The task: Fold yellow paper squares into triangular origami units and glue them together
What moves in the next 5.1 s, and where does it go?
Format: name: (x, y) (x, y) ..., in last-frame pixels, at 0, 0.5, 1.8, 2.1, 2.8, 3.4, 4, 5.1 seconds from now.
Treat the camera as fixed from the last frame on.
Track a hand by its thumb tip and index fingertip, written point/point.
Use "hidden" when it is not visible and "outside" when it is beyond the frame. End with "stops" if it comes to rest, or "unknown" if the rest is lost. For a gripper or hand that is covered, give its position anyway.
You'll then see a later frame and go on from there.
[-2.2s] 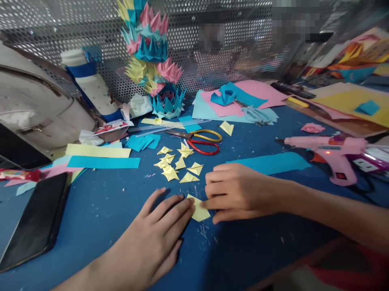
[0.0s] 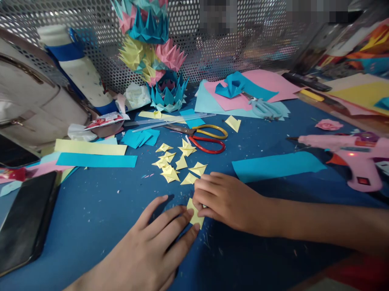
yellow origami paper square: (196, 213) (195, 213) (197, 211) (198, 216) (196, 211) (195, 215) (202, 216) (201, 222)
left hand: (185, 252)/(199, 230) (188, 251)/(200, 224) (217, 281)/(221, 227) outside/(219, 250) (197, 258)/(206, 226) (183, 229)/(204, 211) (171, 223)/(192, 229) (180, 253)/(199, 236)
right hand: (194, 206)/(200, 207) (194, 206)/(197, 204) (205, 199)/(200, 202) (201, 224)/(195, 206) (205, 211)/(198, 199) (199, 211)/(200, 209) (207, 220)/(217, 222) (195, 202)/(196, 196)

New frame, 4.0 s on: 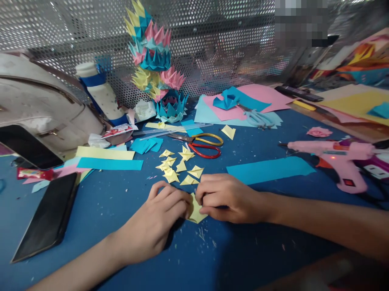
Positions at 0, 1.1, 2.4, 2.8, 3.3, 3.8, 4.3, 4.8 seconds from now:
left hand: (171, 215)/(188, 221) (177, 238)/(194, 228) (185, 239)/(195, 218) (188, 238)/(192, 214) (184, 237)/(192, 212) (184, 239)/(194, 214) (182, 239)/(194, 215) (181, 233)/(190, 211)
right hand: (199, 211)/(210, 216) (192, 200)/(193, 194) (192, 194)/(192, 198) (196, 190)/(192, 195) (197, 193)/(196, 197) (190, 198)/(195, 194) (190, 196)/(196, 199) (190, 194)/(198, 201)

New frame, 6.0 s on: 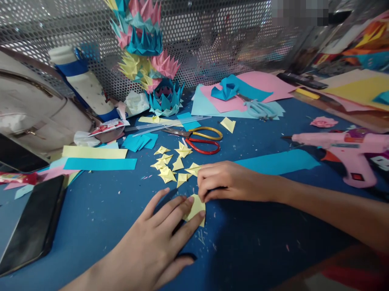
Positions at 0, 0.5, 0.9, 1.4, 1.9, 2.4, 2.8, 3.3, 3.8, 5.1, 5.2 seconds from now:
left hand: (197, 257)/(206, 215) (202, 257)/(211, 215) (196, 252)/(207, 213) (195, 249)/(207, 214) (193, 245)/(206, 211) (196, 245)/(207, 209) (195, 245)/(207, 211) (202, 247)/(204, 203) (199, 246)/(207, 216) (194, 238)/(206, 209) (194, 238)/(205, 208)
right hand: (204, 200)/(203, 203) (197, 202)/(201, 200) (198, 202)/(202, 199) (197, 198)/(200, 197) (197, 199)/(200, 199) (196, 197)/(201, 199) (200, 190)/(200, 193) (206, 198)/(200, 195) (203, 202)/(204, 205) (196, 202)/(202, 201) (196, 202)/(202, 201)

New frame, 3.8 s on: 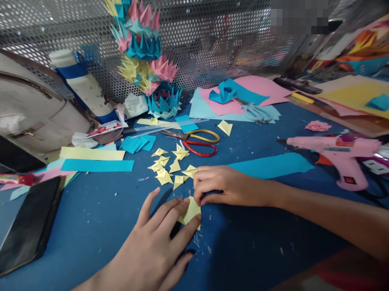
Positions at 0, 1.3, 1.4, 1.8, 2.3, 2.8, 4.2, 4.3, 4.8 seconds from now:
left hand: (193, 248)/(202, 218) (189, 240)/(201, 211) (189, 240)/(201, 210) (197, 250)/(200, 213) (196, 252)/(204, 215) (194, 248)/(203, 213) (187, 251)/(200, 227) (185, 246)/(199, 222) (186, 239)/(195, 213)
right hand: (199, 204)/(199, 207) (191, 204)/(198, 203) (191, 204)/(198, 203) (191, 203)/(197, 203) (191, 204)/(198, 204) (206, 212)/(201, 210) (196, 194)/(196, 198) (195, 194)/(197, 199) (199, 207)/(204, 207)

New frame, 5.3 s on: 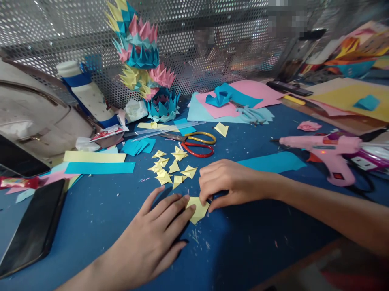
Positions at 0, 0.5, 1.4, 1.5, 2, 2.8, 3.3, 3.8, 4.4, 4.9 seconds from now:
left hand: (184, 237)/(199, 207) (194, 262)/(207, 217) (199, 258)/(206, 216) (198, 257)/(206, 216) (194, 253)/(205, 214) (198, 258)/(205, 218) (188, 212)/(191, 213) (196, 236)/(200, 224) (190, 235)/(198, 225) (193, 199)/(189, 199)
right hand: (205, 211)/(204, 207) (202, 204)/(206, 205) (203, 198)/(205, 205) (206, 199)/(208, 210) (202, 198)/(204, 203) (208, 209)/(210, 205) (205, 218)/(203, 212) (203, 207)/(201, 210) (193, 198)/(192, 196) (199, 212)/(208, 208)

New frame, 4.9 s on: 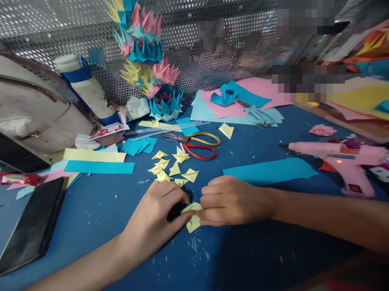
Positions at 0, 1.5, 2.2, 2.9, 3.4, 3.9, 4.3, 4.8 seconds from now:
left hand: (194, 206)/(189, 206) (189, 201)/(193, 203) (189, 201)/(192, 204) (186, 210)/(190, 208) (180, 195)/(184, 197) (183, 202)/(183, 207) (188, 205)/(186, 213) (187, 224)/(191, 215)
right hand: (200, 220)/(209, 216) (199, 207)/(206, 205) (201, 202)/(207, 206) (200, 202)/(205, 205) (200, 202)/(205, 206) (200, 206)/(208, 206) (198, 207)/(198, 198) (198, 210)/(199, 202)

